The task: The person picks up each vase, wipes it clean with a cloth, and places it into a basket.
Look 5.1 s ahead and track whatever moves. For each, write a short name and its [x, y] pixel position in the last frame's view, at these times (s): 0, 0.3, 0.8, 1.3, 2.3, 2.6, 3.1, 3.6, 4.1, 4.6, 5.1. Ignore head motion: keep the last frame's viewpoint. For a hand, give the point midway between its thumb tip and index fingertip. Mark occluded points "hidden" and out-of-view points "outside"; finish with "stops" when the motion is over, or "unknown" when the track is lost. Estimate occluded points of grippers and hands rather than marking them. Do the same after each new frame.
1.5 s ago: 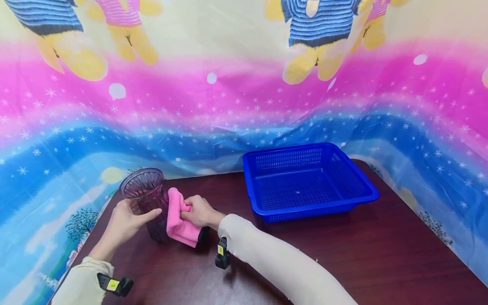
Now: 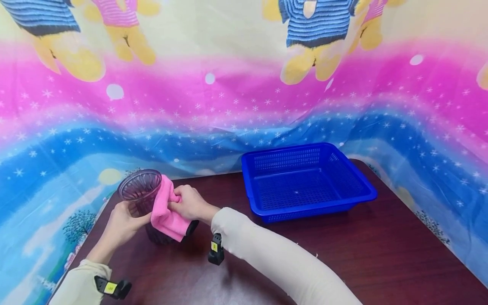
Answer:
pink cloth with black trim: [168, 212] [169, 213] [176, 218] [182, 225] [185, 229] [185, 229] [183, 228] [179, 224] [174, 219] [169, 212] [167, 211]
right hand: [175, 204] [176, 206] [182, 213] [188, 219] [192, 224] [192, 224] [190, 223] [185, 219] [180, 214] [174, 207] [174, 206]

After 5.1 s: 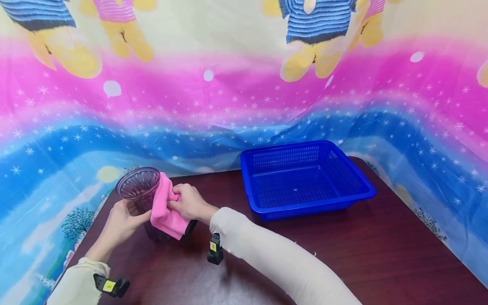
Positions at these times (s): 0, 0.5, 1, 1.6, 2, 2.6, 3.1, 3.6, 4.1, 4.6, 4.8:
pink cloth with black trim: [166, 209] [170, 212] [178, 219] [183, 226] [184, 227] [183, 227] [179, 221] [174, 216] [170, 214] stops
right hand: [173, 204] [175, 208] [183, 215] [189, 221] [190, 223] [190, 222] [186, 216] [180, 211] [175, 208] stops

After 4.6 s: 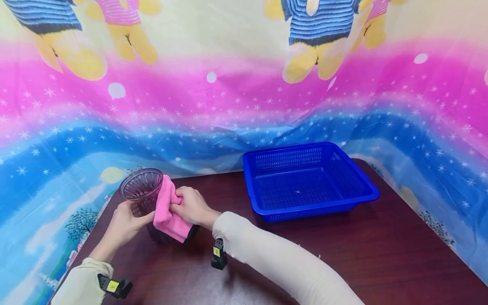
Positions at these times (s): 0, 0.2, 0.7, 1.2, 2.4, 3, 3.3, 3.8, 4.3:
pink cloth with black trim: [169, 212] [170, 213] [172, 215] [176, 219] [185, 227] stops
right hand: [176, 207] [177, 207] [177, 210] [181, 214] [192, 224] stops

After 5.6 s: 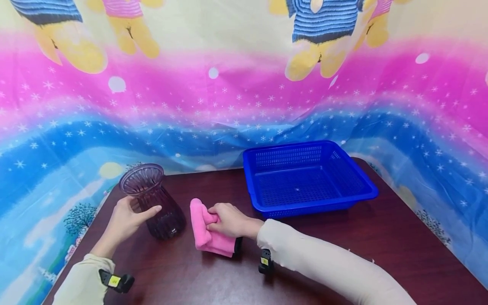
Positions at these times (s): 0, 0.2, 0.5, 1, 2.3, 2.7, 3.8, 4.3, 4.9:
pink cloth with black trim: [209, 231] [213, 233] [223, 239] [241, 247] [245, 255] [249, 254] stops
right hand: [212, 227] [217, 229] [223, 235] [239, 241] [240, 252] [241, 252] [257, 241] [269, 226] [289, 209]

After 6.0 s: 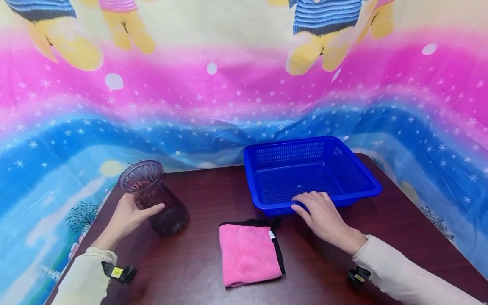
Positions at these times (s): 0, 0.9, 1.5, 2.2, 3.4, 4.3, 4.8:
purple ribbed glass vase: [156, 197] [164, 180] [176, 167] [198, 155] [262, 142] [296, 156] [304, 164]
left hand: [158, 194] [168, 177] [182, 166] [205, 156] [267, 143] [299, 158] [306, 167]

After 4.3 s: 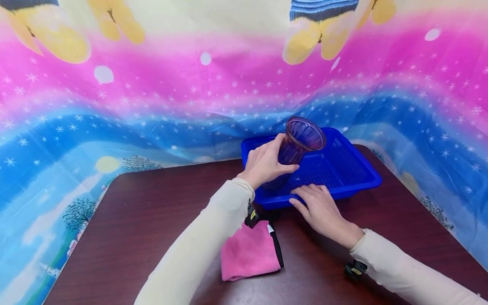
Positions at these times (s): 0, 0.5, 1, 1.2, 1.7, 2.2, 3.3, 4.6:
purple ribbed glass vase: [294, 150] [302, 157] [302, 160] [302, 161] [300, 166] [298, 169] [299, 175] [298, 175]
left hand: [297, 151] [305, 161] [306, 163] [306, 164] [307, 167] [306, 171] [307, 176] [306, 172]

